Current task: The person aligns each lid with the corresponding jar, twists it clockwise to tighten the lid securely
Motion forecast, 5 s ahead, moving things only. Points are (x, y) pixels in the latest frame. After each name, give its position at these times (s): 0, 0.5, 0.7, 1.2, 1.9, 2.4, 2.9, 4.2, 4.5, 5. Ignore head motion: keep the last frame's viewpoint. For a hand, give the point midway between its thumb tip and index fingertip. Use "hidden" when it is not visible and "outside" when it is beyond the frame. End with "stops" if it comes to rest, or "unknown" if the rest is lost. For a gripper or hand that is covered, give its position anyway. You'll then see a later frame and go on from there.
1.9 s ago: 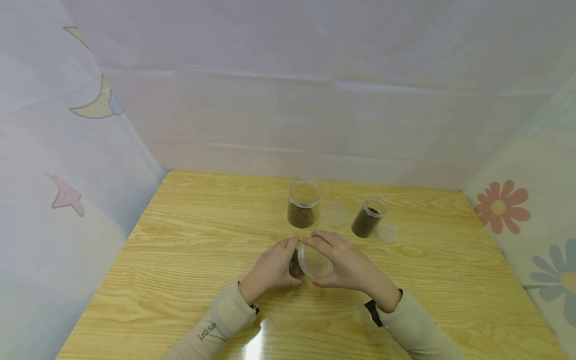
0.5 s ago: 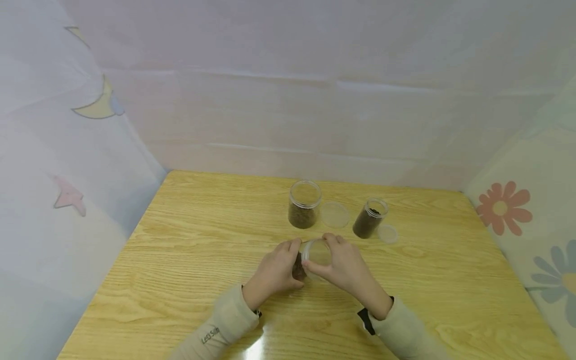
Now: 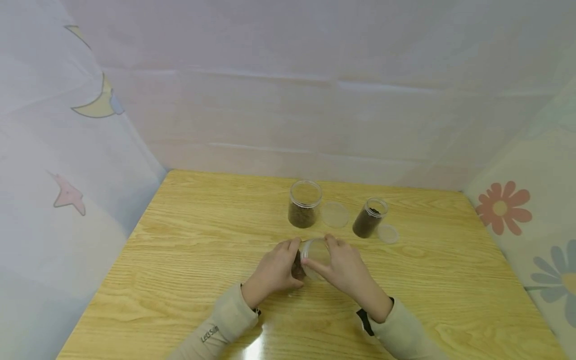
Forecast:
right hand: (320, 249) (319, 265) (318, 266) (316, 260) (318, 254) (319, 268) (317, 263) (318, 267) (317, 266) (315, 257)

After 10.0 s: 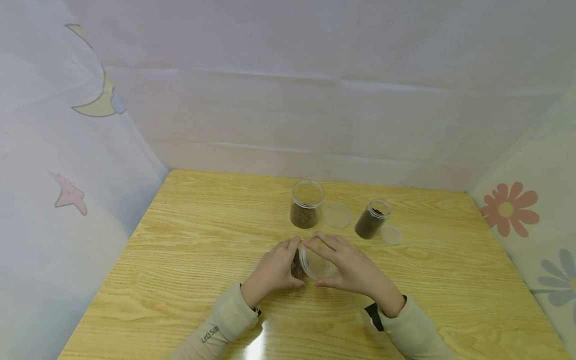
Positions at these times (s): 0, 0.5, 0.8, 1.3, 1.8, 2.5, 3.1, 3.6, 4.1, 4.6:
large clear jar with dark contents: (300, 263) (300, 263) (300, 263) (300, 264) (301, 264) (300, 262) (294, 258) (287, 250) (276, 241) (269, 233)
large translucent round lid: (318, 257) (317, 257) (317, 257) (318, 258) (317, 257) (312, 254) (303, 248) (293, 239) (280, 229) (271, 221)
left hand: (309, 265) (308, 264) (308, 265) (308, 265) (308, 264) (304, 262) (299, 259) (292, 250) (282, 240) (275, 233)
right hand: (316, 267) (315, 266) (316, 266) (318, 265) (339, 255) (353, 264) stops

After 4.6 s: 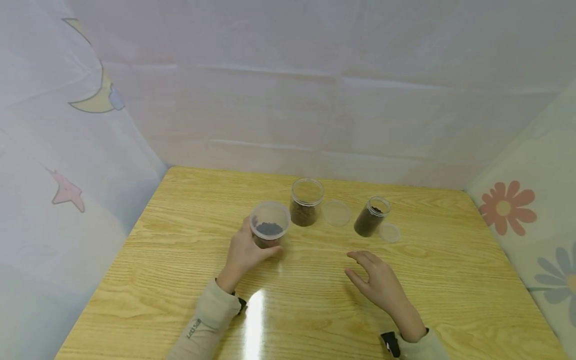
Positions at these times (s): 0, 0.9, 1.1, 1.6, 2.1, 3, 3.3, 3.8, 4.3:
large clear jar with dark contents: (268, 231) (253, 218) (249, 214) (244, 205) (243, 200) stops
large translucent round lid: (270, 219) (252, 205) (249, 201) (243, 192) (242, 186) stops
left hand: (274, 231) (258, 218) (255, 214) (250, 203) (249, 198) stops

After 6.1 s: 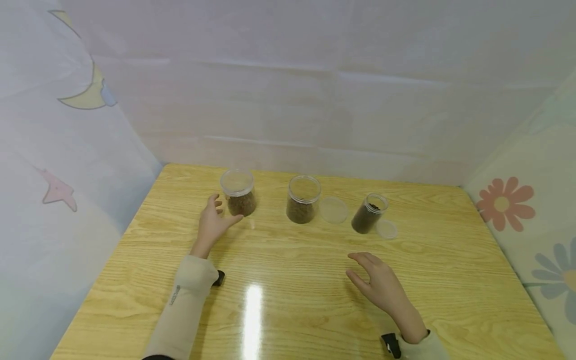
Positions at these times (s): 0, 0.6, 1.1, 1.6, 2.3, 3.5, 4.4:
left hand: (235, 205) (236, 214) (242, 219) (255, 219) (269, 212) (284, 208) (294, 205)

